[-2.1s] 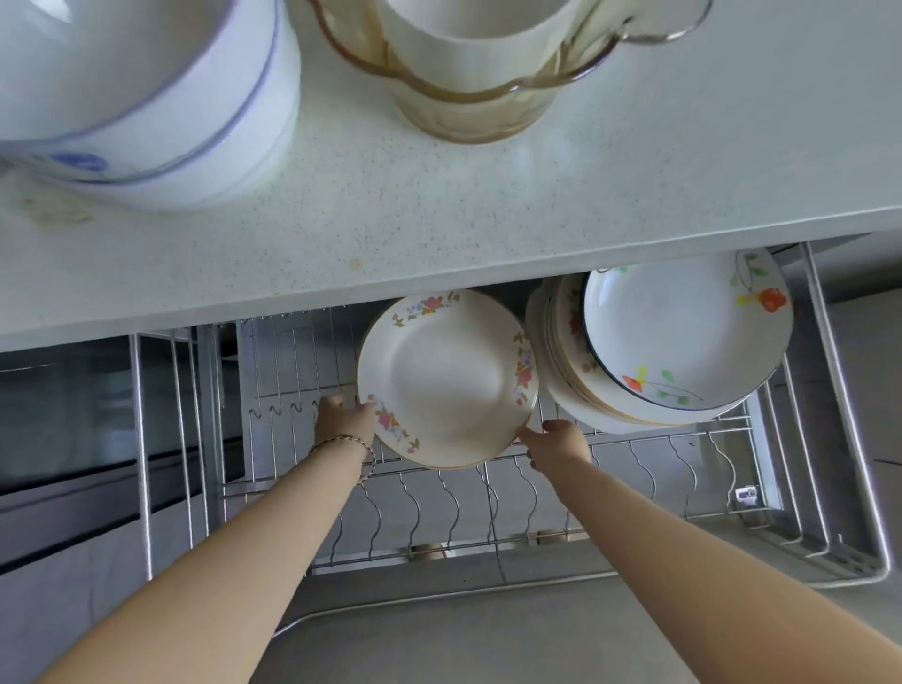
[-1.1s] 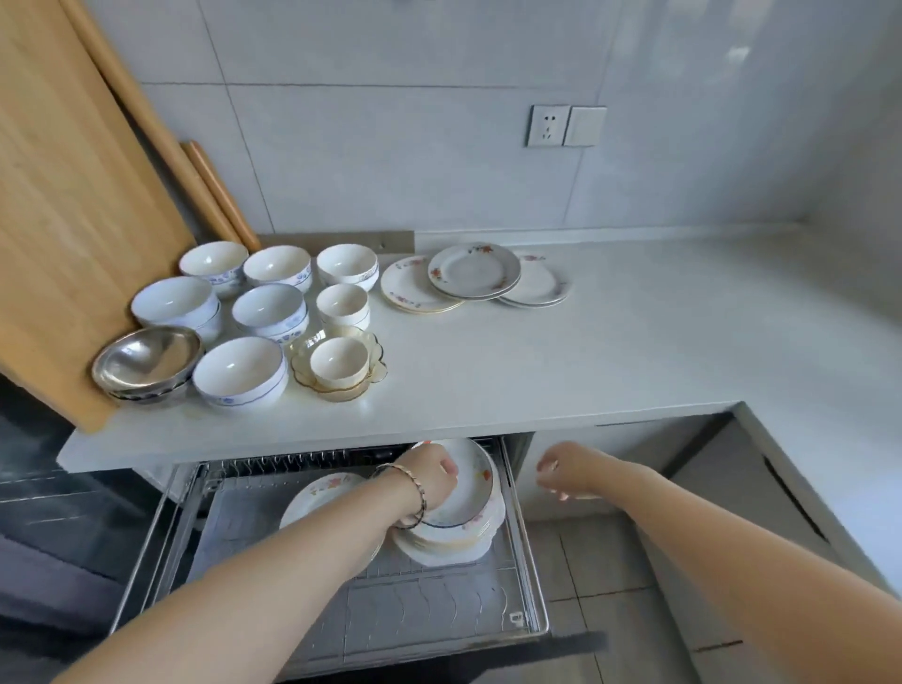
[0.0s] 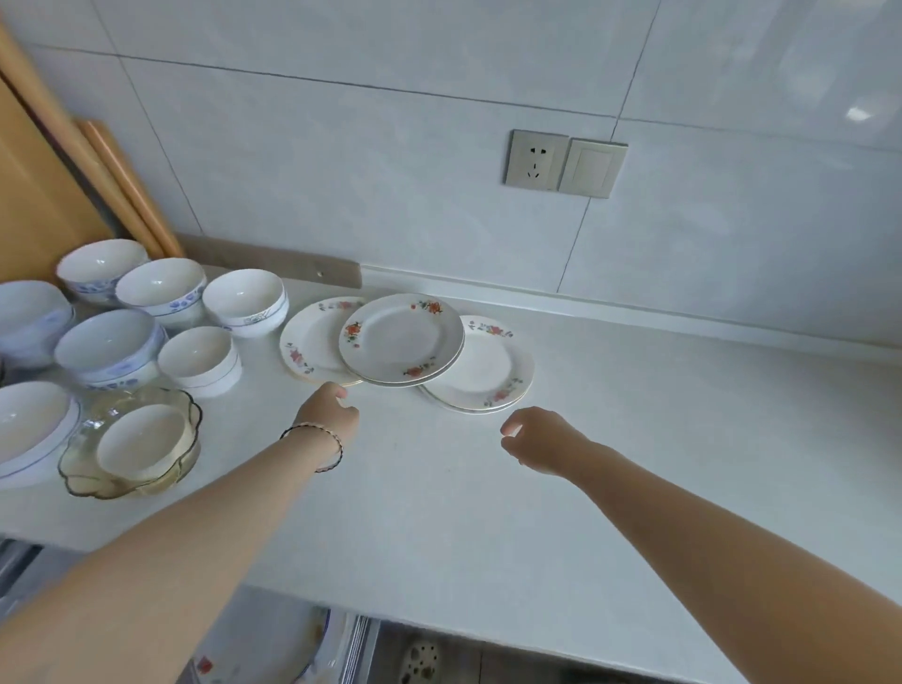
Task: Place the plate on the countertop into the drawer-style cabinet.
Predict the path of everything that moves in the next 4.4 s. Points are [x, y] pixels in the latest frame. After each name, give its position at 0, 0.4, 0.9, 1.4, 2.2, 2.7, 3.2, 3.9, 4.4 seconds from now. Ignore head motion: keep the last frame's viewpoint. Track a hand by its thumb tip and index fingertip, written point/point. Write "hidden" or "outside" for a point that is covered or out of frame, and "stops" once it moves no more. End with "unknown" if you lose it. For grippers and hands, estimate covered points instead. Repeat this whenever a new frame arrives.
white plates with orange flowers: [402, 338] [402, 338] [408, 345] [484, 427] outside outside outside [131, 614] [136, 614]
left hand: [343, 411]/[346, 394] [342, 343]/[335, 342] [350, 346]/[357, 350] [404, 442]/[410, 427] outside outside outside [89, 599]/[104, 587] [101, 593]/[107, 580]
right hand: [510, 437]/[500, 432] [466, 336]/[473, 337] [464, 350]/[458, 358] [567, 427]/[555, 435] outside outside outside [167, 657]/[157, 659] [159, 666]/[195, 643]

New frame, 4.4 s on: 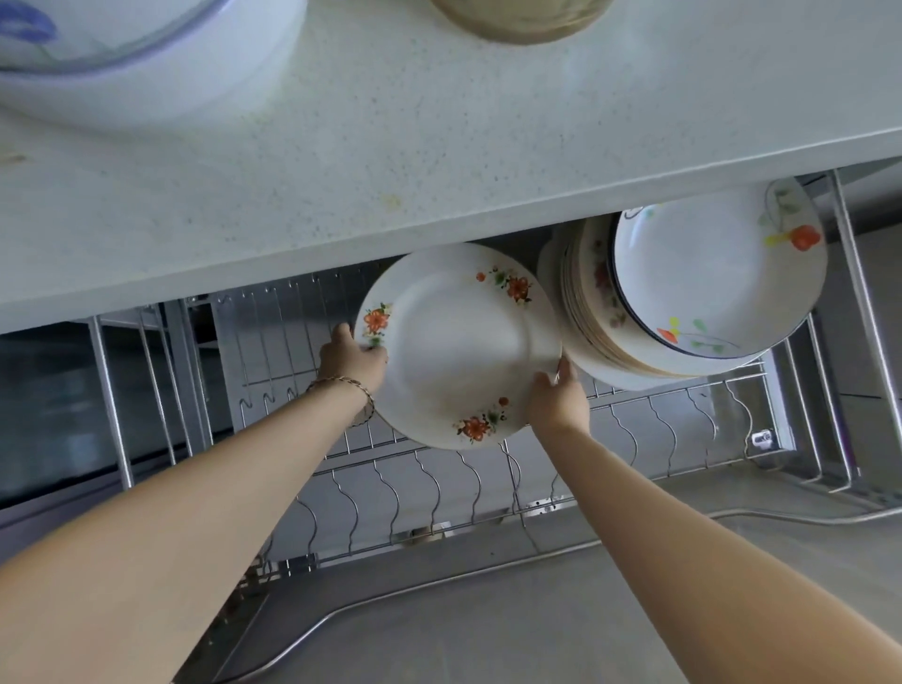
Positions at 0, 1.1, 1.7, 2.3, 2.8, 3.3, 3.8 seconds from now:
left hand: [378, 349]/[360, 337] [411, 381]/[368, 347] [827, 415]/[778, 411] unknown
right hand: [546, 376]/[550, 344] [529, 381]/[546, 390] outside unknown

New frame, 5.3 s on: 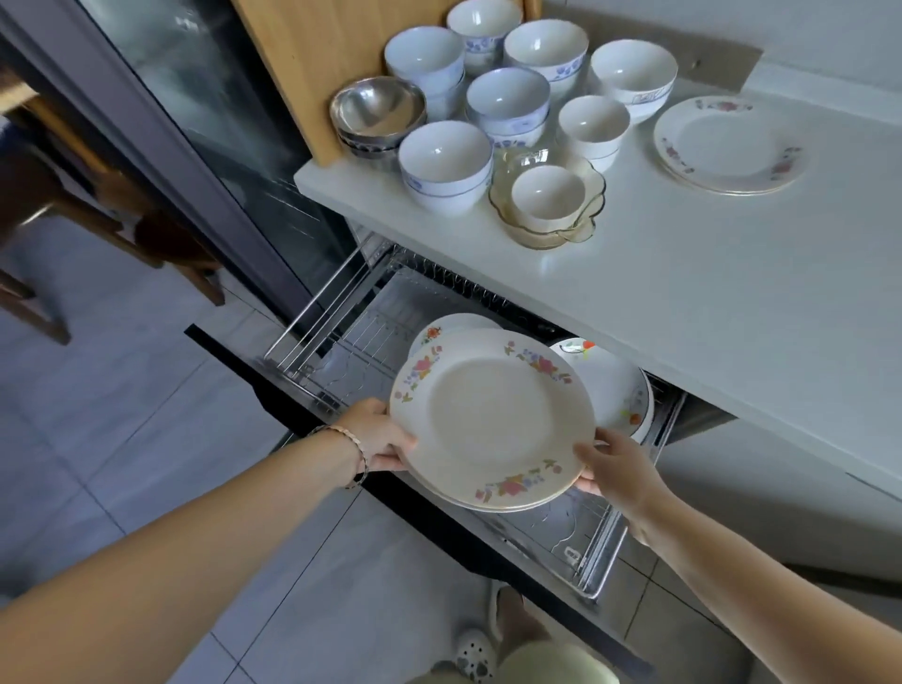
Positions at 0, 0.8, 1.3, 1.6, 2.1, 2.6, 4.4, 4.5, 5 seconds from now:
white plates with pink flowers: [492, 419] [427, 367] [465, 359] [466, 363] [466, 362] [462, 358] [469, 308] stops
left hand: [416, 447]/[416, 422] [375, 361]/[383, 347] [416, 355]/[418, 343] [414, 353]/[416, 344] [428, 353]/[425, 340] [430, 353]/[420, 346] [770, 265]/[791, 273] [753, 245]/[756, 239] [707, 194]/[688, 191]
right hand: [579, 445]/[565, 438] [464, 411]/[469, 407] [488, 402]/[493, 395] [489, 415]/[492, 410] [481, 409]/[489, 410] [458, 409]/[455, 410] outside outside [812, 158]/[810, 164]

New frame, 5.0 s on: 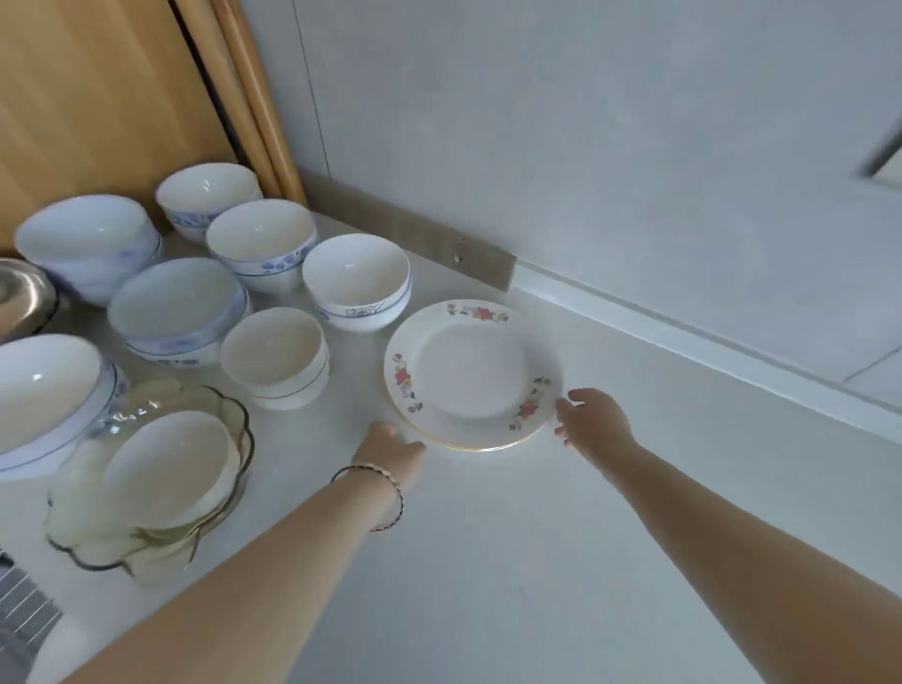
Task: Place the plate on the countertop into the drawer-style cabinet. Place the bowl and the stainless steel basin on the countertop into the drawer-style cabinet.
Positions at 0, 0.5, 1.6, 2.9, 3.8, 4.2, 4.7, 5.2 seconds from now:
gold-rimmed plates with pink flowers: [472, 374] [481, 383] hidden outside [116, 658] [129, 653] [91, 651] [91, 651]
scalloped amber glass bowl with small white bowl: [158, 472] [158, 472] [158, 472] [158, 472] [158, 472] [158, 472] [158, 472] [142, 514]
left hand: [420, 456]/[409, 439] [410, 423]/[424, 407] unknown
right hand: [555, 403]/[565, 398] [560, 403]/[546, 380] unknown

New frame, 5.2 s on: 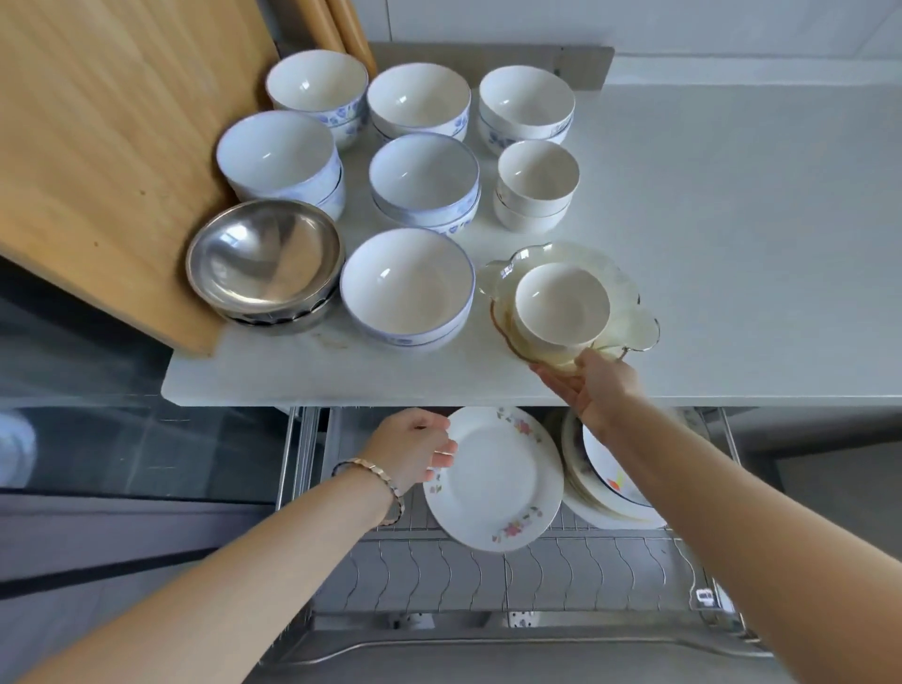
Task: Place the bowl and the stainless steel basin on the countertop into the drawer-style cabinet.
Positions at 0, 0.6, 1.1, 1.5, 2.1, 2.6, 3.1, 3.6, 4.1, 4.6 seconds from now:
scalloped amber glass bowl with small white bowl: [564, 307] [452, 525] [368, 458] [372, 438] stops
stacked blue-rimmed white bowls: [407, 288] [407, 288] [407, 288] [407, 288] [407, 288] [407, 288] [407, 288] [485, 344] [726, 592] [673, 584]
left hand: [442, 433]/[452, 425] [387, 565]/[395, 512] [272, 450]/[288, 452] [274, 490]/[280, 455] [272, 493]/[279, 454] [279, 498]/[276, 458] [369, 315]/[365, 325] [429, 358]/[423, 330] [659, 578]/[669, 527] [625, 579]/[623, 535]
right hand: [570, 365]/[562, 347] [495, 570]/[482, 538] [377, 514]/[404, 466] [383, 472]/[400, 435] [370, 478]/[393, 459] [384, 498]/[394, 487] [449, 309]/[462, 329] [525, 391]/[512, 367] [785, 609]/[741, 559] [728, 596]/[701, 563]

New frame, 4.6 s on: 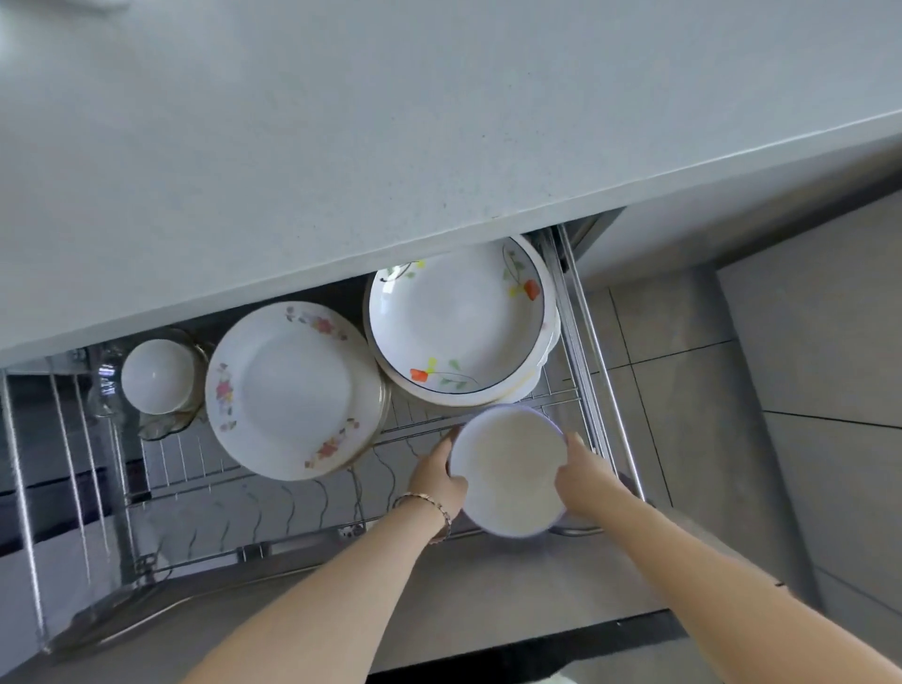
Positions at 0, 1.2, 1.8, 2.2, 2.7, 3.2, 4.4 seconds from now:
stacked blue-rimmed white bowls: [510, 470] [548, 464] [535, 462] stops
stacked stainless steel basins: outside outside outside outside outside [51, 546] [191, 536]
left hand: [450, 479]/[462, 424] [499, 462]/[500, 445] [230, 392]/[235, 398] outside outside [7, 552]/[24, 530] [148, 523]/[137, 498]
right hand: [573, 470]/[557, 433] [590, 421]/[568, 410] [343, 365]/[335, 353] outside outside [82, 562]/[100, 510] [229, 509]/[276, 493]

